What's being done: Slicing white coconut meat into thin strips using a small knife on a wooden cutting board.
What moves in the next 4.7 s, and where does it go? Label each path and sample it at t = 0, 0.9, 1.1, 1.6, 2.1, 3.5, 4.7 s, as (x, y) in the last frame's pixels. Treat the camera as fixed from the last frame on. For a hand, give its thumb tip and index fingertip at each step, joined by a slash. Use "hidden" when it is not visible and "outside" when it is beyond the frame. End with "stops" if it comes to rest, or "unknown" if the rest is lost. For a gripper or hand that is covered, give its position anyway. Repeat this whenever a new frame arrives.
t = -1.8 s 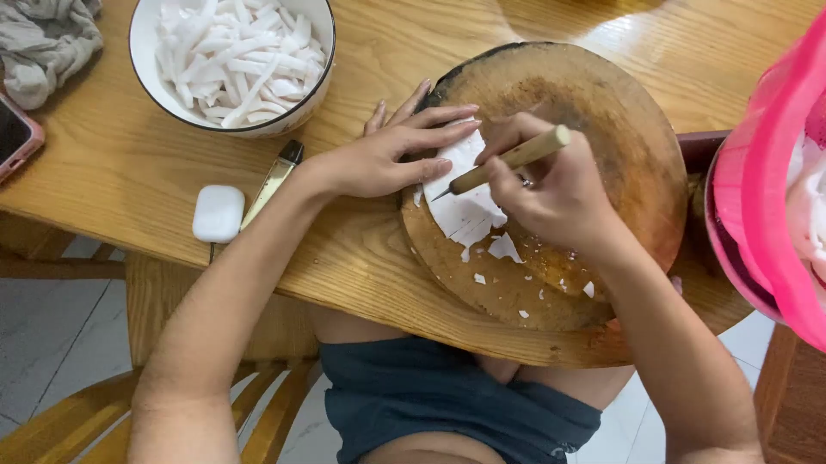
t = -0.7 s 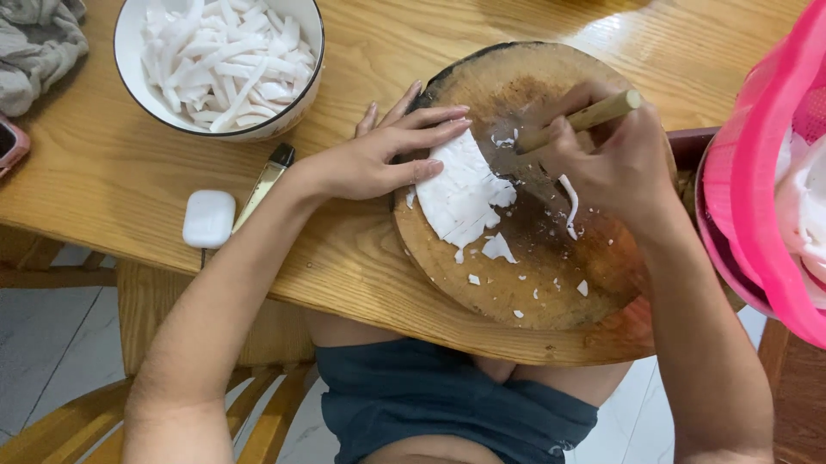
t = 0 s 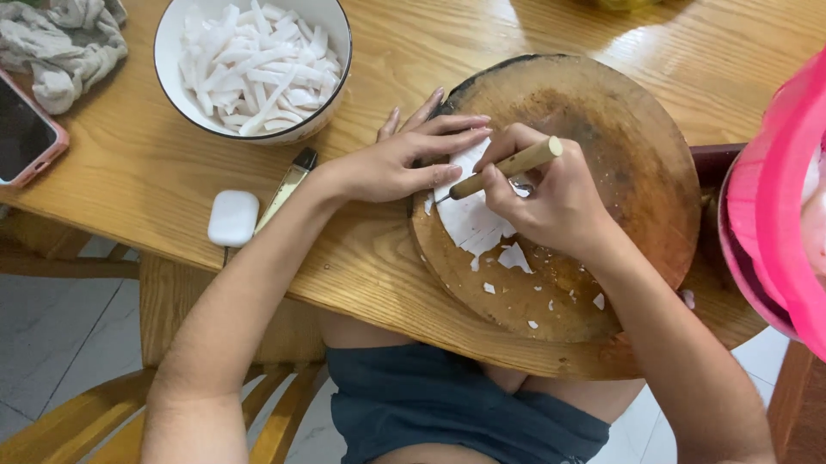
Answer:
small wooden-handled knife: (498, 171) (587, 137) (541, 150) (496, 168) (546, 144) (507, 157) (547, 149)
right hand: (484, 168)/(480, 180) (576, 134)/(566, 131) (530, 147)/(516, 149) (481, 163)/(473, 163) (535, 142)/(524, 141) (495, 149)/(487, 149) (537, 142)/(524, 143)

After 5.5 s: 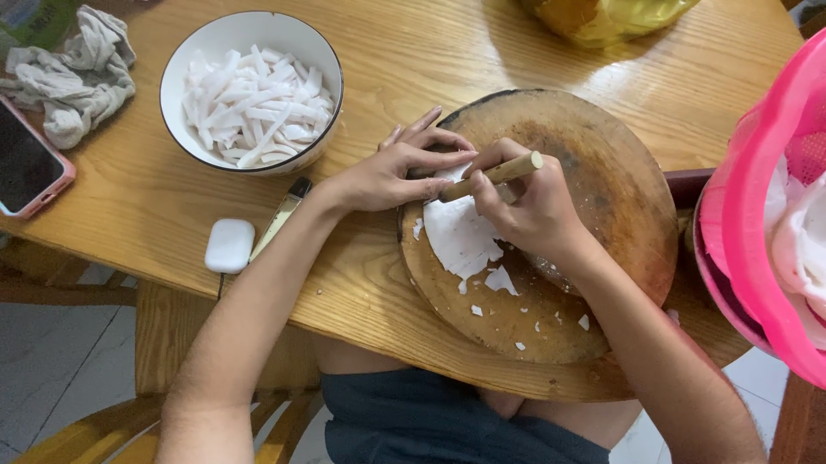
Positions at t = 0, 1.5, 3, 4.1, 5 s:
small wooden-handled knife: (483, 180) (554, 160) (507, 166) (560, 161) (511, 160)
left hand: (452, 192)/(476, 159) (454, 192)/(475, 159) (455, 177)/(477, 157) (453, 178)/(475, 159) (453, 171)/(476, 154)
right hand: (476, 175)/(470, 178) (540, 155)/(528, 152) (500, 155)/(490, 155) (557, 153)/(547, 151) (497, 153)/(485, 155)

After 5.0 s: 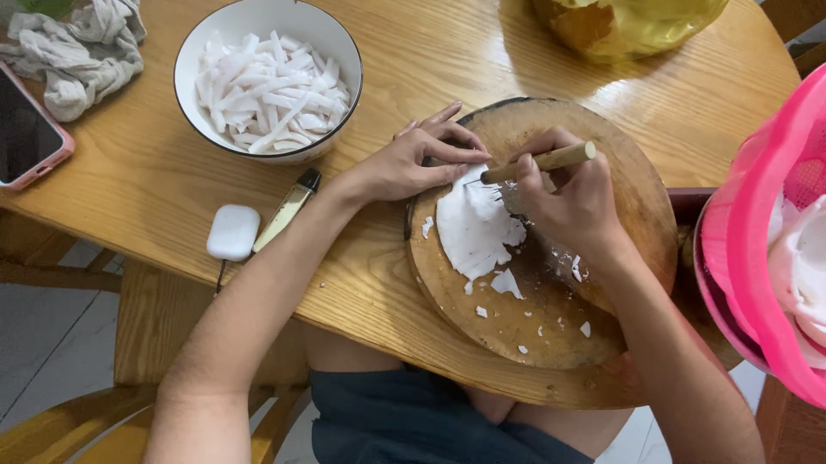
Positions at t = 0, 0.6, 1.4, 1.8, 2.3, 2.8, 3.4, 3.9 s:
small wooden-handled knife: (529, 166) (557, 168) (521, 162) (537, 160) (550, 161) (564, 159) (533, 162) (535, 160)
right hand: (515, 158)/(503, 160) (558, 153)/(546, 154) (511, 156)/(500, 156) (520, 153)/(509, 153) (544, 152)/(534, 154) (559, 150)/(545, 150) (529, 155)/(520, 154) (529, 154)/(518, 154)

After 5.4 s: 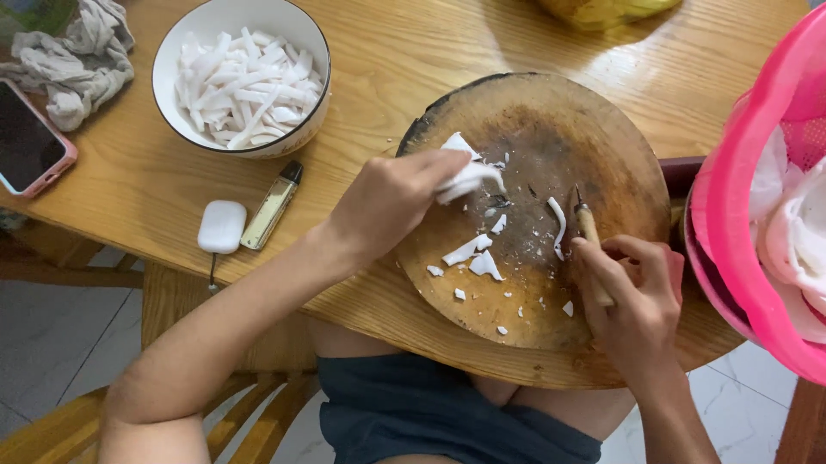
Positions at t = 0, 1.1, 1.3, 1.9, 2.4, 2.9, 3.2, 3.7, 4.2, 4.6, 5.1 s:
small wooden-handled knife: (590, 242) (582, 213) (582, 213) (582, 213) (612, 222) (672, 281) (675, 284) (672, 276) (648, 237) (642, 234) (651, 257)
flat slab of white coconut meat: (467, 179) (515, 235) (529, 259) (536, 273) (542, 274) (544, 273) (543, 272) (533, 257) stops
left hand: (457, 179)/(469, 165) (491, 231)/(503, 225) (504, 258)/(524, 248) (476, 270)/(508, 270) (533, 295)/(546, 272) (541, 299)/(562, 285) (526, 302)/(565, 283) (492, 276)/(543, 283) (484, 286)/(547, 288) (478, 288)/(549, 291) (482, 269)/(537, 281)
right hand: (588, 256)/(580, 242) (536, 224)/(539, 229) (549, 265)/(556, 250) (566, 308)/(583, 273) (608, 257)/(591, 246) (651, 289)/(648, 291) (611, 294)/(633, 291) (615, 295)/(609, 291) (597, 275)/(592, 277) (599, 259)/(604, 267) (611, 289)/(611, 283)

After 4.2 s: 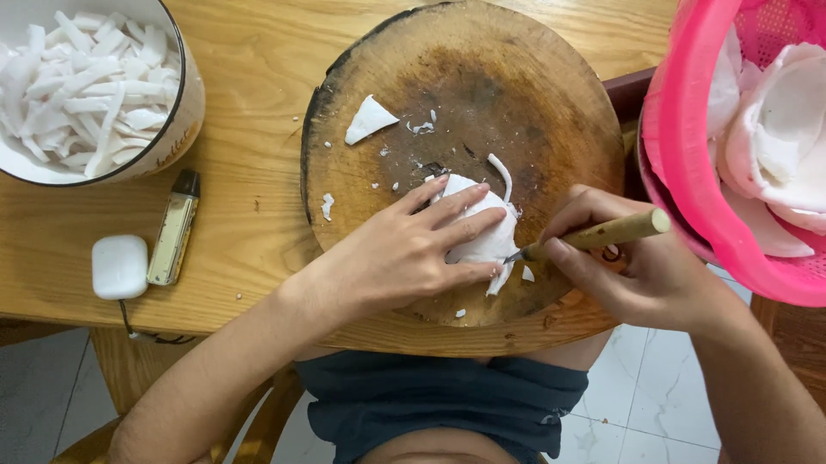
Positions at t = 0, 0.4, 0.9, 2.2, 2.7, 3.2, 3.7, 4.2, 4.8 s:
small wooden-handled knife: (587, 240) (583, 223) (595, 264) (588, 251) (576, 220) (607, 207) (636, 216) (647, 224) (542, 268)
flat slab of white coconut meat: (479, 228) (476, 225) (476, 228) (475, 226) (477, 226) (486, 223) (512, 222) (518, 228) (465, 247)
left hand: (437, 270)/(503, 261) (431, 273)/(505, 264) (430, 253)/(491, 256) (450, 261)/(496, 256) (440, 258)/(497, 257) (450, 234)/(508, 228) (498, 224)/(542, 221) (512, 224)/(544, 212) (458, 266)/(494, 251)
right hand: (548, 249)/(545, 251) (550, 226)/(557, 234) (567, 261)/(566, 253) (545, 246)/(540, 244) (536, 233)/(532, 224) (545, 254)/(557, 257) (578, 251)/(576, 250) (591, 257)/(585, 252) (515, 299)/(519, 286)

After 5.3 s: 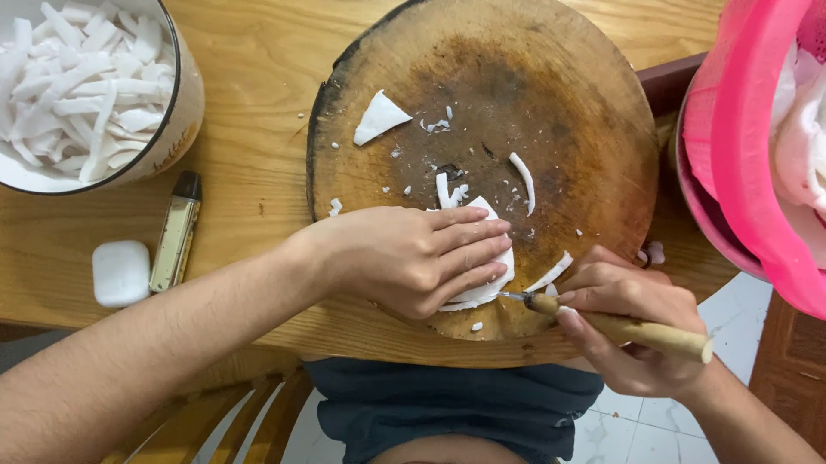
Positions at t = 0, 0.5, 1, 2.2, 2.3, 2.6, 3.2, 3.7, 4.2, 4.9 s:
small wooden-handled knife: (601, 322) (571, 323) (593, 319) (559, 322) (543, 322) (532, 320) (571, 316) (549, 323) (580, 306) (608, 286)
left hand: (462, 270)/(509, 260) (465, 272)/(507, 259) (466, 266)/(509, 261) (468, 267)/(500, 251) (465, 261)/(499, 249) (465, 281)/(497, 248) (470, 266)/(499, 250) (463, 259)/(500, 250) (463, 261)/(504, 252) (466, 263)/(507, 253)
right hand: (561, 314)/(565, 308) (531, 323)/(531, 311) (549, 309)/(555, 309) (523, 320)/(526, 313) (510, 317)/(512, 310) (498, 316)/(499, 308) (528, 311)/(533, 301) (505, 308)/(510, 307) (531, 293)/(545, 301) (559, 283)/(567, 284)

